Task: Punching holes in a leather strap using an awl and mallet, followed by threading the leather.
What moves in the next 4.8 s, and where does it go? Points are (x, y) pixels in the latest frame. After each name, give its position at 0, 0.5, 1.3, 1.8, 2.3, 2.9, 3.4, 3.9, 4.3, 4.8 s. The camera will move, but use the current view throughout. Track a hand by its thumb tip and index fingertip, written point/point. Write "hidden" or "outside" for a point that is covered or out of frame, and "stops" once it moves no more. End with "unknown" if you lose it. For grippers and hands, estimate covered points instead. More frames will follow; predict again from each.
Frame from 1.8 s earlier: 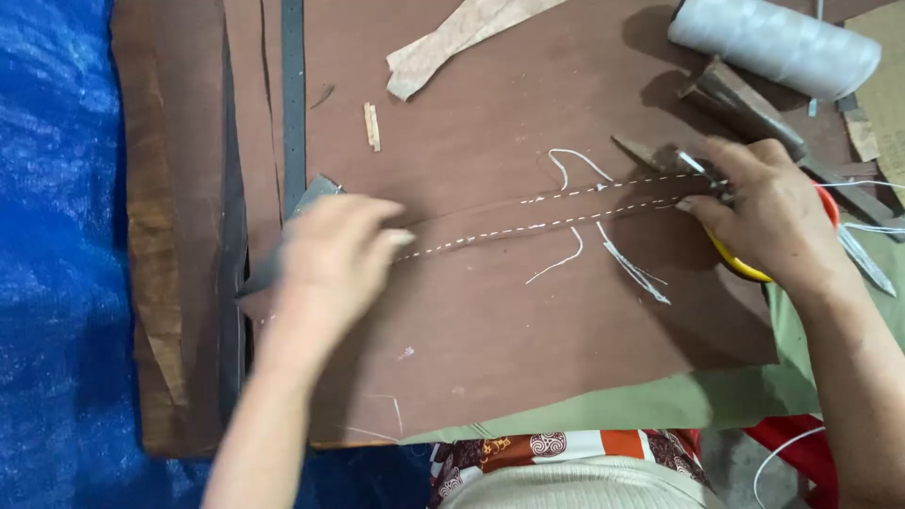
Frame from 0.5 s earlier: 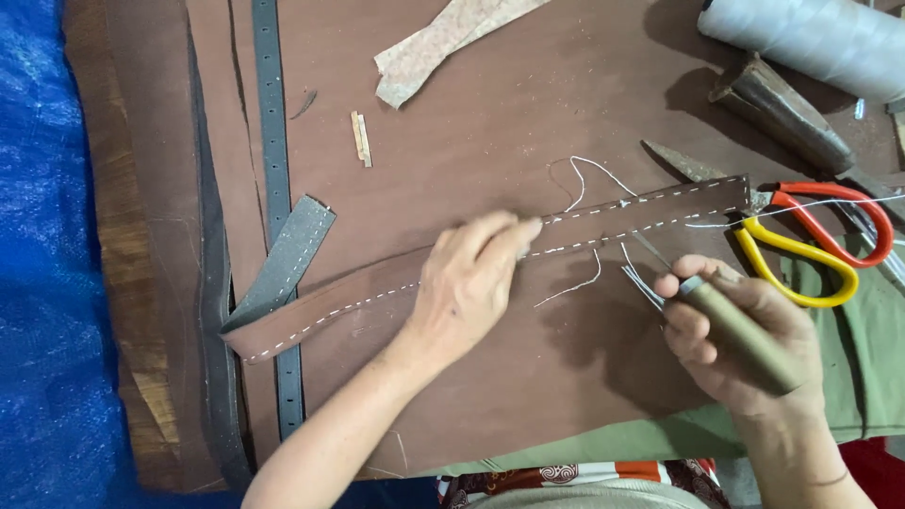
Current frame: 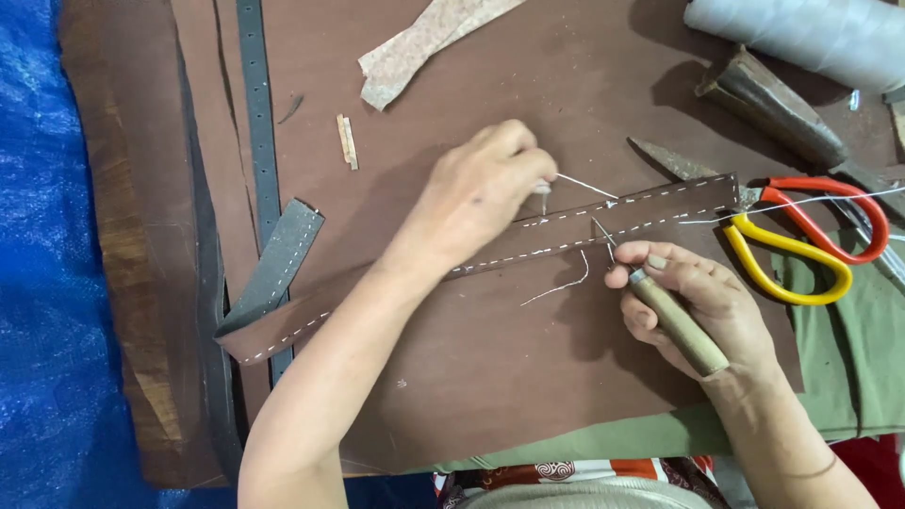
wooden-handled awl: (667, 308) (660, 313) (666, 345) (632, 347) (658, 203) (615, 161) (609, 165) (607, 169) (577, 194) (517, 209)
looped white thread: (561, 177) (477, 183) (457, 185) stops
left hand: (531, 187)/(544, 178) (441, 191)/(445, 180) (535, 275)/(523, 237) (555, 322)/(554, 311) (511, 270)/(493, 234) (504, 258)/(487, 224) (502, 258)/(484, 223) (501, 259)/(483, 225) (520, 253)/(482, 189) (528, 237)/(514, 196)
right hand: (664, 276)/(626, 250) (657, 281)/(624, 250) (656, 285)/(612, 306) (635, 315)/(571, 301) (616, 225)/(609, 203) (561, 196)/(569, 173) (554, 199)/(563, 181) (554, 206)/(563, 176) (521, 222)/(535, 188) (615, 214)/(622, 165)

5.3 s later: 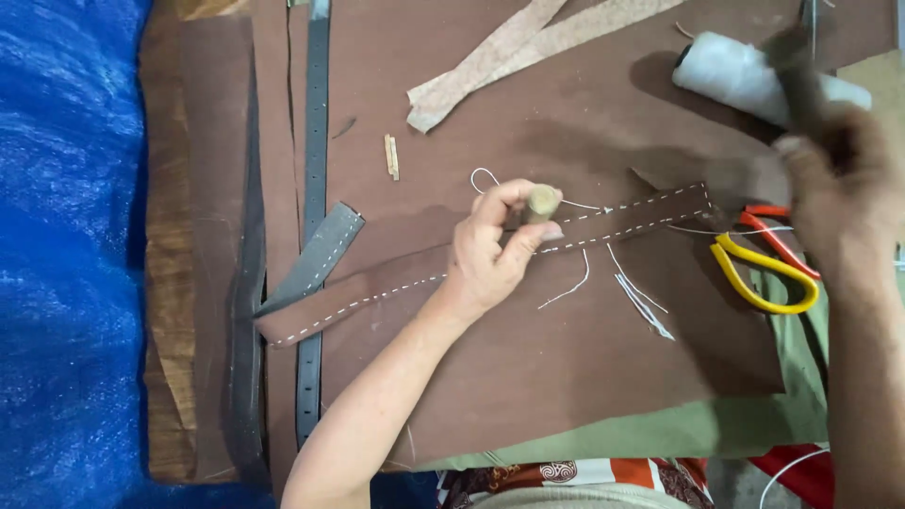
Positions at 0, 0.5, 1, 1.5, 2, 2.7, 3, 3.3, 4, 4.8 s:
wooden-handled awl: (539, 205) (524, 214) (534, 208) (520, 191) (496, 185) (460, 177) (465, 180) (466, 182) (473, 187) (507, 204)
rusty metal chisel used as mallet: (810, 113) (656, 220) (643, 204) (626, 230) (605, 242) (603, 239) (603, 238) (604, 239) (603, 239) (629, 180)
left hand: (548, 232)/(538, 193) (552, 238)/(538, 199) (558, 240)/(525, 203) (532, 222)/(520, 181) (520, 218)/(506, 172) (479, 196)/(462, 164) (487, 200)/(471, 171) (489, 202)/(472, 170) (499, 211)/(477, 174) (528, 232)/(512, 202)
right hand: (794, 147)/(814, 117) (708, 211)/(664, 186) (632, 224)/(624, 199) (609, 232)/(603, 213) (589, 257)/(576, 236) (590, 249)/(575, 234) (589, 252)/(574, 237) (589, 254)/(573, 238) (587, 255)/(574, 240) (628, 242)/(660, 134)

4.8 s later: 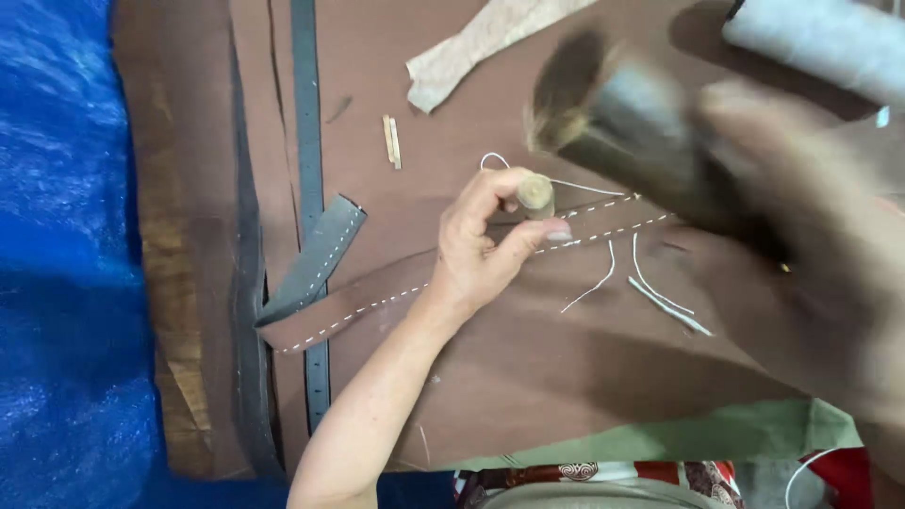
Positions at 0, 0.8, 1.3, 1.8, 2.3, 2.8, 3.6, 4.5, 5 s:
wooden-handled awl: (536, 197) (515, 172) (496, 165) (417, 198) (406, 204) (414, 206) (421, 209) (482, 203) (486, 209)
rusty metal chisel used as mallet: (686, 170) (666, 214) (667, 212) (664, 211) (662, 211) (661, 210) (660, 213) (603, 207) (556, 198)
left hand: (559, 228)/(542, 195) (559, 205)/(525, 175) (531, 197)/(515, 166) (436, 209)/(416, 167) (432, 217)/(408, 175) (444, 223)/(422, 180) (451, 229)/(431, 190) (506, 227)/(492, 202) (508, 234)/(487, 212)
right hand: (679, 242)/(734, 116) (650, 220)/(638, 197) (645, 220)/(635, 197) (646, 225)/(632, 202) (647, 233)/(629, 208) (644, 229)/(628, 210) (645, 236)/(629, 214) (602, 259)/(601, 167) (572, 230)/(515, 147)

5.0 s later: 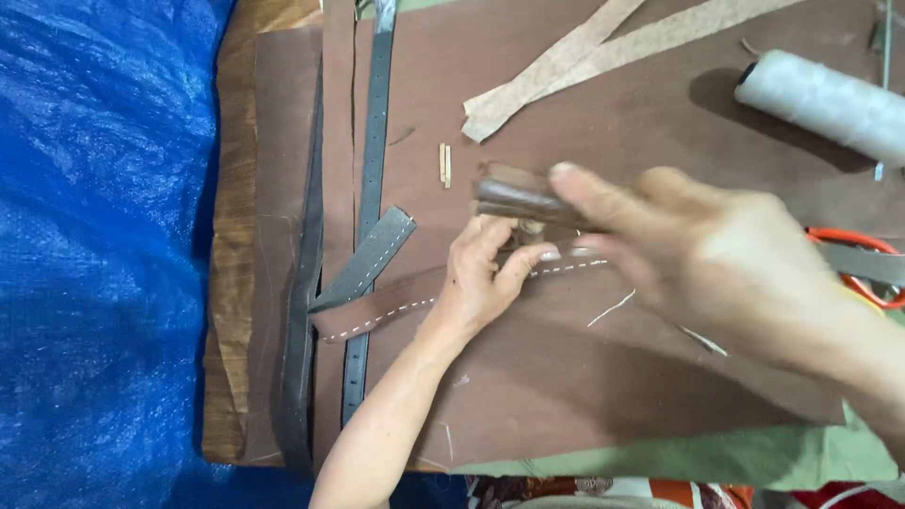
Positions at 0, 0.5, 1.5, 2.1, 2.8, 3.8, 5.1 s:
wooden-handled awl: (529, 230) (516, 242) (441, 228) (456, 234) (458, 236) (481, 246) (501, 246)
rusty metal chisel used as mallet: (601, 215) (618, 247) (623, 245) (621, 249) (622, 250) (617, 243) (620, 266)
left hand: (548, 253)/(530, 233) (550, 265)/(524, 231) (463, 247)/(450, 213) (480, 255)/(466, 222) (483, 258)/(470, 224) (512, 261)/(506, 252) (522, 266)/(520, 227)
right hand: (612, 244)/(570, 171) (611, 253)/(604, 223) (616, 252)/(607, 224) (616, 254)/(606, 229) (617, 256)/(607, 226) (610, 251)/(601, 224) (606, 271)/(592, 243)

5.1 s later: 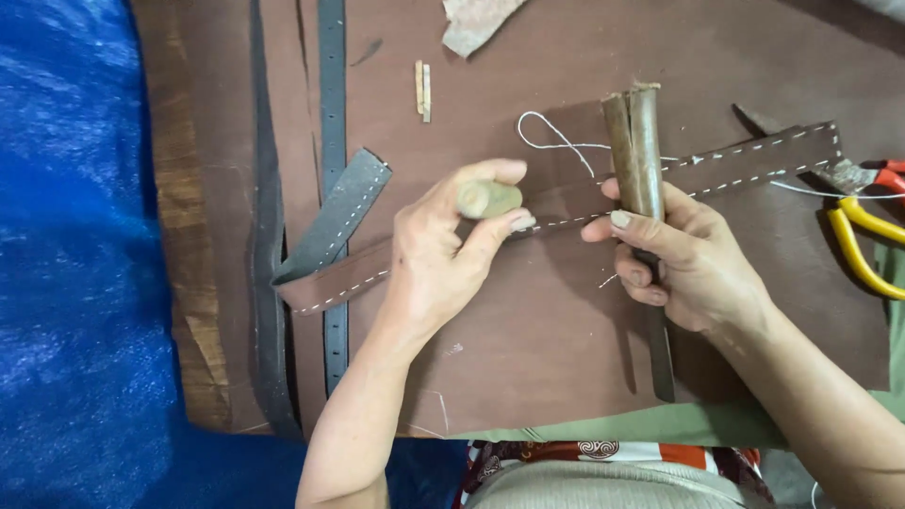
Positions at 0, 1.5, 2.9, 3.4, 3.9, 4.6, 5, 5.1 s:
wooden-handled awl: (489, 199) (422, 190) (450, 207) (497, 184) (497, 178) (461, 202) (375, 179) (329, 177)
rusty metal chisel used as mallet: (643, 215) (648, 207) (645, 206) (616, 154) (648, 117) (631, 194) stops
left hand: (517, 223)/(513, 174) (453, 213)/(433, 167) (490, 230)/(473, 186) (522, 211)/(517, 168) (530, 216)/(513, 171) (513, 224)/(493, 207) (414, 197)/(390, 151) (358, 196)/(325, 149)
right hand: (625, 223)/(609, 185) (632, 224)/(611, 184) (627, 223)/(610, 182) (629, 219)/(615, 86) (636, 202)/(651, 13) (616, 206)/(613, 173) stops

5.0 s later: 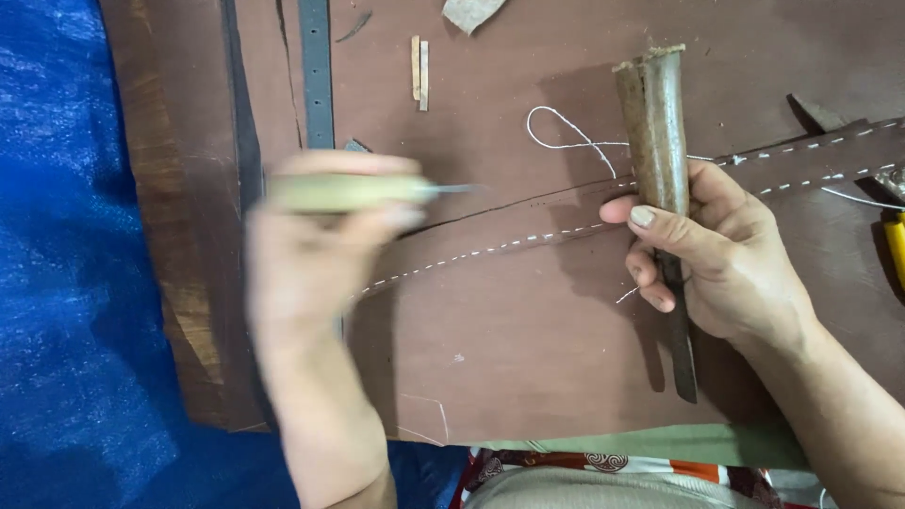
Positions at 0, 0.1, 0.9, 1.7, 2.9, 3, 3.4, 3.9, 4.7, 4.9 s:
wooden-handled awl: (368, 192) (313, 194) (417, 209) (451, 224) (491, 199) (492, 198) (465, 218) (334, 201) (424, 210) (421, 209)
left hand: (412, 212)/(384, 161) (347, 215)/(308, 161) (458, 237)/(436, 187) (498, 242)/(475, 197) (545, 234)/(489, 223) (534, 235)/(503, 194) (523, 243)/(481, 211) (370, 221)/(331, 167) (466, 235)/(446, 193) (467, 238)/(439, 190)
right hand: (649, 216)/(641, 165) (646, 216)/(641, 171) (644, 220)/(641, 171) (647, 213)/(644, 164) (628, 214)/(624, 174) (628, 211)/(624, 178) (644, 208)/(633, 168) (646, 211)/(633, 170) stops

